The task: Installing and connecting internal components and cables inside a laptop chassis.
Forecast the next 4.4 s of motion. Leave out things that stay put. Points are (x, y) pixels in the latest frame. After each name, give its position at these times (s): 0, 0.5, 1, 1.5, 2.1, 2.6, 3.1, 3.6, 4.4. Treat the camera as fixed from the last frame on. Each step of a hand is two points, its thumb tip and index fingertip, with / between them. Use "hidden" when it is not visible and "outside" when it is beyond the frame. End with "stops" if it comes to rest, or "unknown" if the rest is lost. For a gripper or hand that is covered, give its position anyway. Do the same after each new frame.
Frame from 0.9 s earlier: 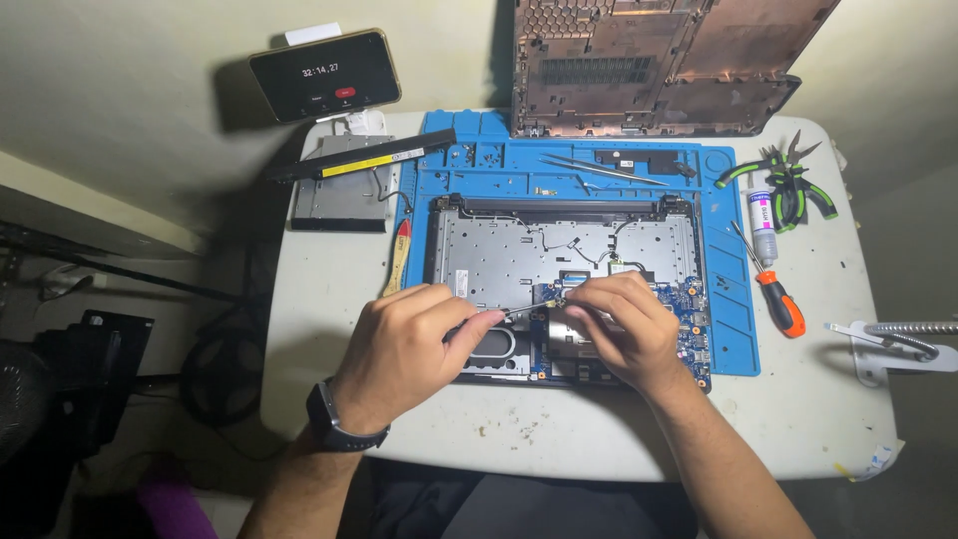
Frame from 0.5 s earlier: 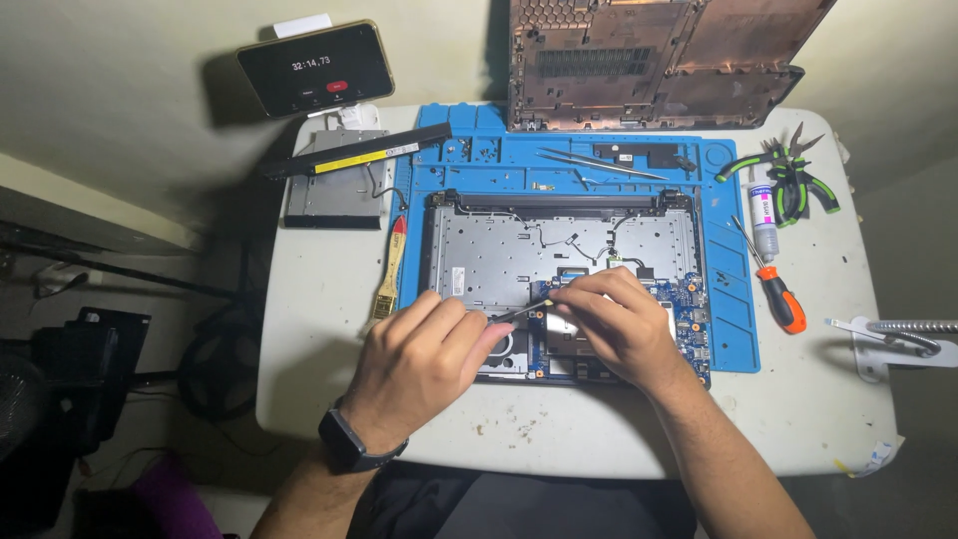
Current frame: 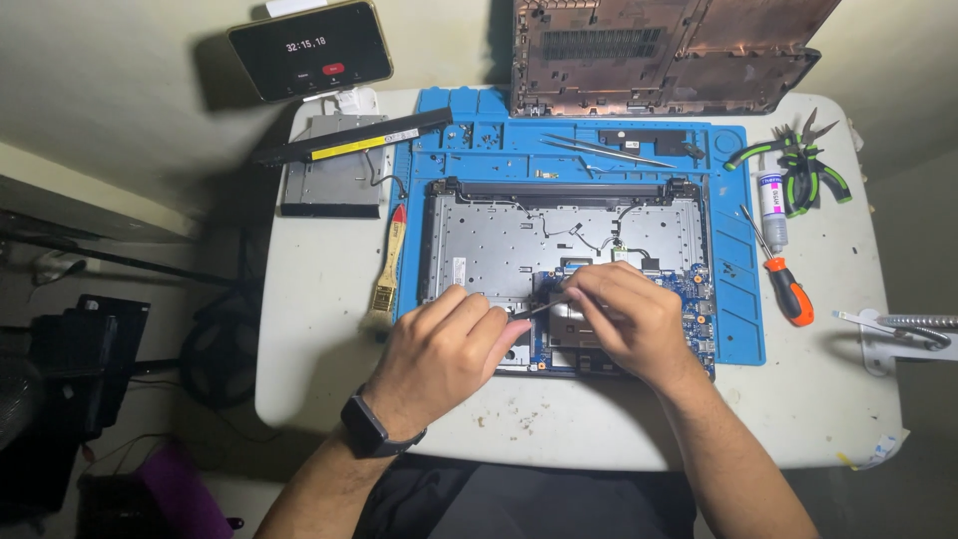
thin black cable with tan tape: (545, 307) (547, 292) (556, 296) (561, 300) (490, 298) (360, 360) (374, 360) (377, 356) (382, 355)
left hand: (520, 322)/(497, 324) (477, 317)/(462, 331) (484, 317)/(475, 332) (486, 319)/(485, 349) (421, 327)/(407, 318) (320, 347)/(305, 370) (326, 343)/(327, 376) (340, 334)/(328, 370) (325, 336)/(329, 371)
right hand: (571, 287)/(564, 286) (624, 263)/(617, 265) (620, 267)/(618, 267) (622, 274)/(622, 275) (591, 286)/(594, 252) (492, 393)/(471, 356) (486, 400)/(469, 363) (518, 358)/(469, 357) (512, 357)/(469, 357)

